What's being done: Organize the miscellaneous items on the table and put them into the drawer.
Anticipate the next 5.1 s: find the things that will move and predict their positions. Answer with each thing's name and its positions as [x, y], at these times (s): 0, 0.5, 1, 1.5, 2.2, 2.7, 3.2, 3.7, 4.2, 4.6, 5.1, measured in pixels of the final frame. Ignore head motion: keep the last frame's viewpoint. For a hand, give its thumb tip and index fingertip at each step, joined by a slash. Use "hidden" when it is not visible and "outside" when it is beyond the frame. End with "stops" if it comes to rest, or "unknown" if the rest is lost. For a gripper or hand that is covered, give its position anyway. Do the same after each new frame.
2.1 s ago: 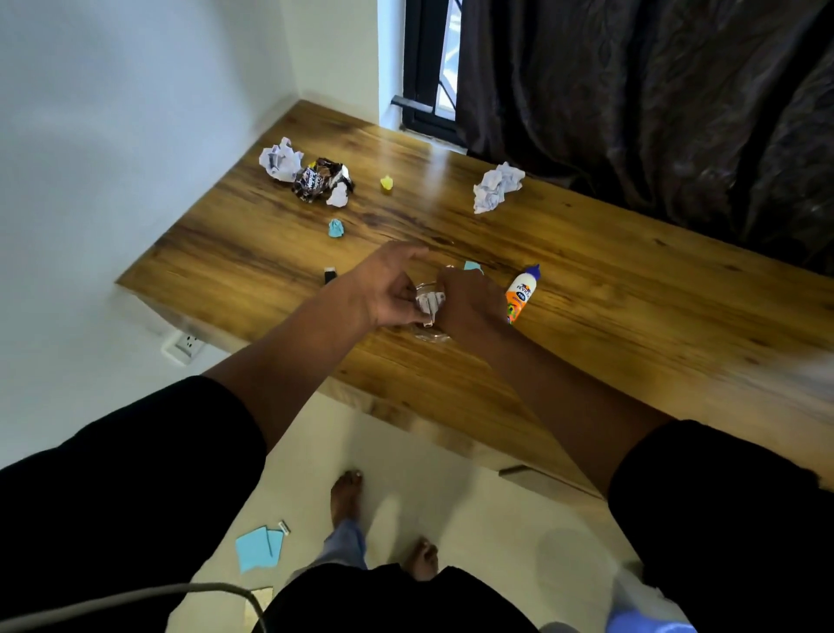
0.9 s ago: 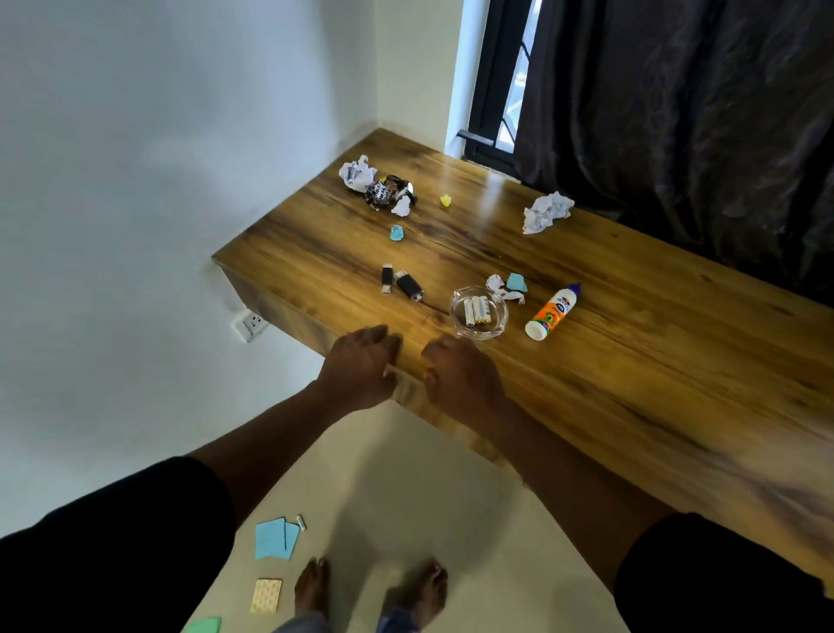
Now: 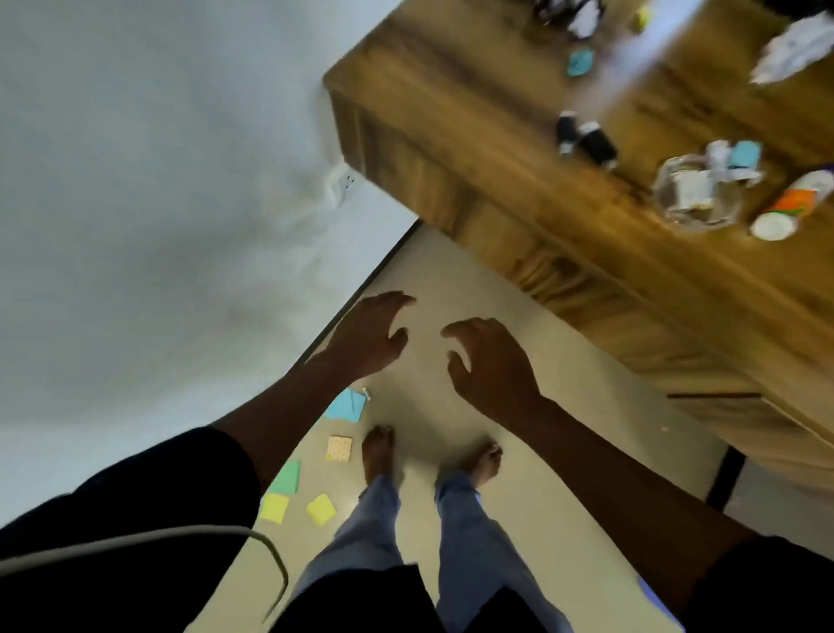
white battery: [366, 393] [366, 393] [366, 393] [366, 391] [382, 314] [513, 267] [731, 188] hidden hidden hidden hidden
left hand: [404, 332]/[411, 299] [341, 418]/[333, 393] [351, 411]/[345, 377] [354, 406]/[347, 376] [374, 314]/[380, 286] [541, 187]/[556, 146] [686, 215]/[713, 168] [712, 212]/[719, 168] [715, 193]/[726, 163] [716, 199]/[731, 157] [706, 202]/[715, 164]
right hand: [454, 355]/[447, 334] [384, 412]/[380, 397] [370, 403]/[364, 382] [368, 397]/[363, 379] [383, 324]/[378, 305] [532, 237]/[539, 203] [719, 194]/[729, 195] [719, 184]/[737, 137] [703, 191]/[710, 163] [700, 195]/[721, 149] [714, 175]/[715, 156]

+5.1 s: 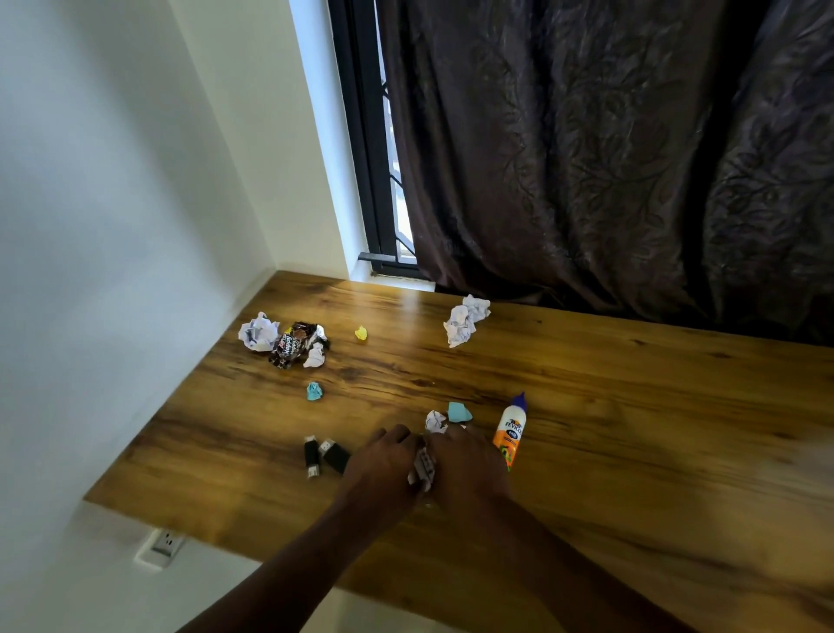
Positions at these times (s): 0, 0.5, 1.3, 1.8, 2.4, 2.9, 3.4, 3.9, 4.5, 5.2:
white battery: hidden hidden hidden hidden hidden hidden hidden hidden [322, 323] [392, 377]
dark crumpled snack wrapper: [294, 345] [294, 345] [294, 345] [294, 345] [294, 345] [294, 345] [299, 334] [294, 335] [293, 334] [278, 353]
long crumpled white paper: [465, 320] [465, 320] [465, 320] [459, 321] [448, 319] [458, 320] stops
left hand: [429, 478]/[425, 440] [377, 489]/[386, 461] [361, 429]/[368, 397] [422, 380]/[418, 335] [375, 342]/[361, 320] [321, 349]/[314, 335] [318, 358]/[309, 346] [311, 366]/[302, 341] [302, 368]/[306, 342] [382, 463]/[388, 422]
right hand: [424, 454]/[426, 431] [396, 480]/[401, 454] [389, 400]/[397, 370] [458, 323]/[466, 300] [439, 331]/[445, 314] [321, 353]/[321, 336] [319, 350]/[318, 340] [317, 345]/[307, 333] [328, 326]/[325, 323] [388, 383]/[389, 375]

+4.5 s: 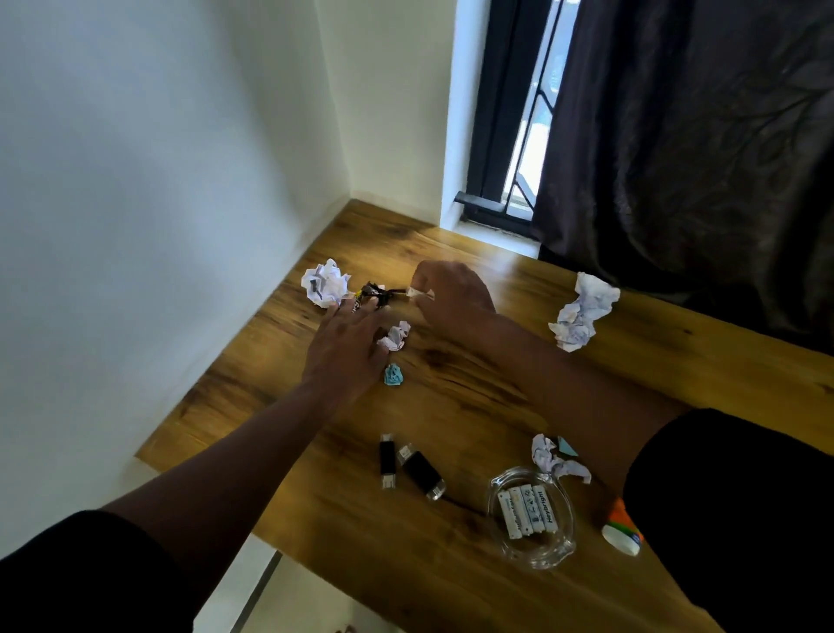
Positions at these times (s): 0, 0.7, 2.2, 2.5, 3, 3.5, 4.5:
white battery: [414, 292] [503, 392] [518, 494] [517, 488] [551, 509] stops
wooden drawer: hidden hidden [361, 618] [361, 618] [361, 618] [361, 618] [359, 589]
dark crumpled snack wrapper: [373, 296] [354, 318] stops
left hand: [382, 344]/[389, 311] [486, 512]/[491, 447] [487, 550]/[514, 488] [486, 554]/[516, 492] outside/[430, 628] outside [348, 570]/[387, 579]
right hand: [421, 298]/[417, 293] [498, 398]/[502, 390] [525, 508]/[522, 507] [519, 497]/[524, 488] [467, 625]/[478, 597] outside outside

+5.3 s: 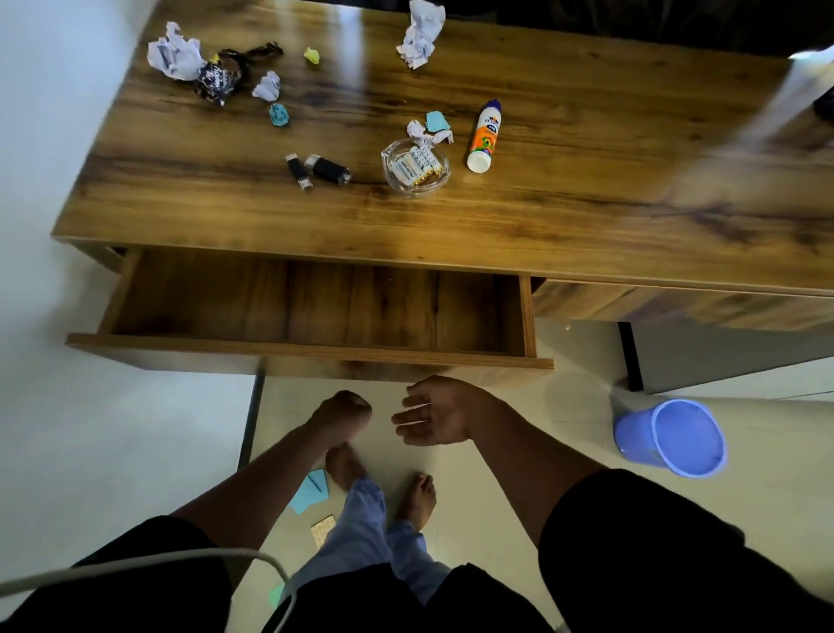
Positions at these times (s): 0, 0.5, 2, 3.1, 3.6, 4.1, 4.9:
wooden drawer: [313, 333] [307, 332] [310, 365] [306, 403] [308, 399] [316, 396] [316, 396]
left hand: [370, 409]/[369, 415] [355, 328]/[357, 329] [351, 413]/[338, 404] [338, 471]/[324, 470] [341, 484]/[327, 487] [364, 375]/[362, 381] [400, 146]/[396, 155]
right hand: [404, 398]/[401, 409] [395, 321]/[389, 320] [408, 410]/[418, 406] [408, 481]/[419, 469] [409, 489]/[419, 476] [397, 392]/[403, 389] [402, 196]/[441, 128]

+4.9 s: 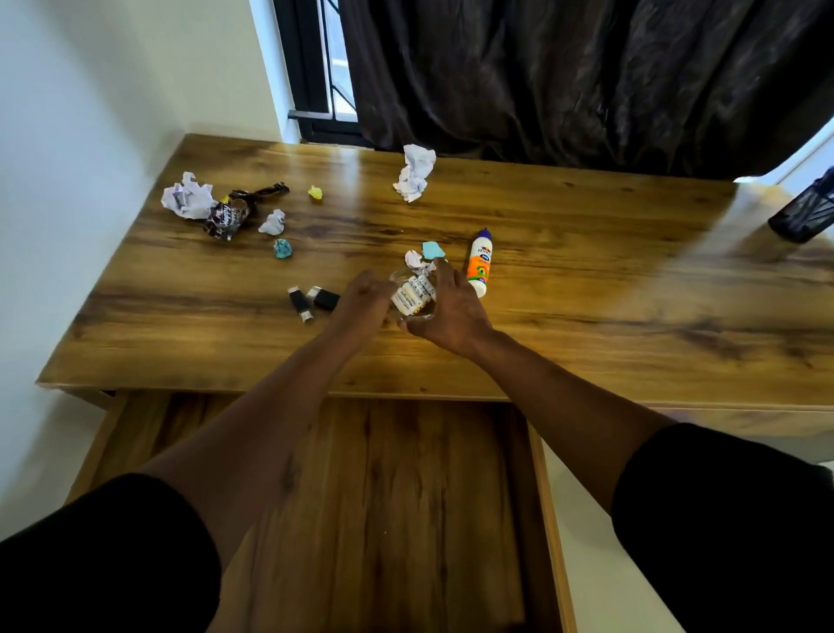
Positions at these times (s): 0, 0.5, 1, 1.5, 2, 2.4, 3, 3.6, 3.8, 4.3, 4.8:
clear glass bowl: [414, 295] [406, 305] [391, 427] [387, 510] [390, 512] [401, 506] stops
white and orange glue bottle: [480, 262] [480, 262] [480, 262] [480, 262] [480, 262] [480, 262] [480, 262] [480, 262] [480, 262] [478, 267] [407, 357]
left hand: [401, 287]/[397, 293] [372, 258]/[374, 274] [350, 385]/[365, 400] [366, 473]/[360, 479] [369, 477]/[367, 483] outside [331, 561]/[332, 567] [350, 354]/[333, 337] [364, 316]/[347, 294] [425, 333]/[413, 302] [366, 392]/[371, 357]
right hand: [403, 326]/[438, 262] [394, 338]/[428, 261] [376, 466]/[410, 368] [373, 551]/[397, 464] [377, 559]/[402, 473] [369, 630]/[378, 613] [382, 558]/[388, 546] [451, 320]/[456, 331] [466, 271]/[474, 269] [460, 267]/[490, 269] [397, 376]/[413, 355]

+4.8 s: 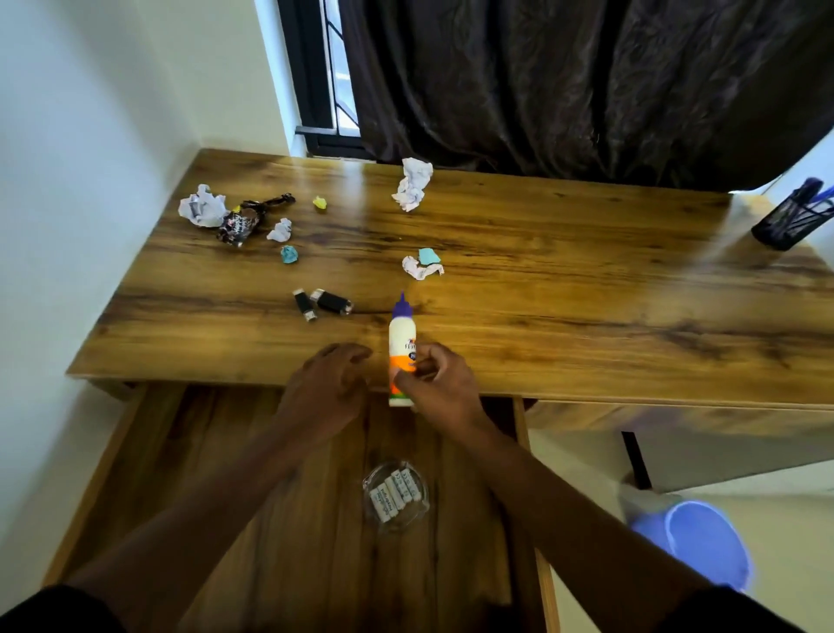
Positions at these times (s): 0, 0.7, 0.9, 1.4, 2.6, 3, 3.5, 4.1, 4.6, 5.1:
white and orange glue bottle: [401, 354] [330, 441] [333, 444] stops
slim black USB drive: [305, 304] [305, 304] [305, 304] [305, 304] [302, 306] [313, 329] [308, 503] [305, 555] stops
wide black USB drive: [331, 301] [331, 301] [331, 301] [331, 301] [321, 305] [340, 327] [342, 494] [340, 551] stops
left hand: [363, 385]/[368, 353] [324, 473]/[318, 442] [330, 469]/[329, 437] [317, 464]/[328, 436] [314, 319]/[299, 285] [324, 343]/[314, 308] [314, 534]/[317, 468] [300, 571]/[317, 529] [314, 562]/[332, 521] [314, 632]/[317, 606]
right hand: [391, 370]/[406, 351] [310, 488]/[337, 433] [316, 487]/[339, 435] [309, 482]/[336, 435] [347, 322]/[306, 288] [346, 352]/[328, 311] [339, 522]/[337, 455] [345, 580]/[339, 526] [342, 575]/[332, 504] [329, 601]/[338, 595]

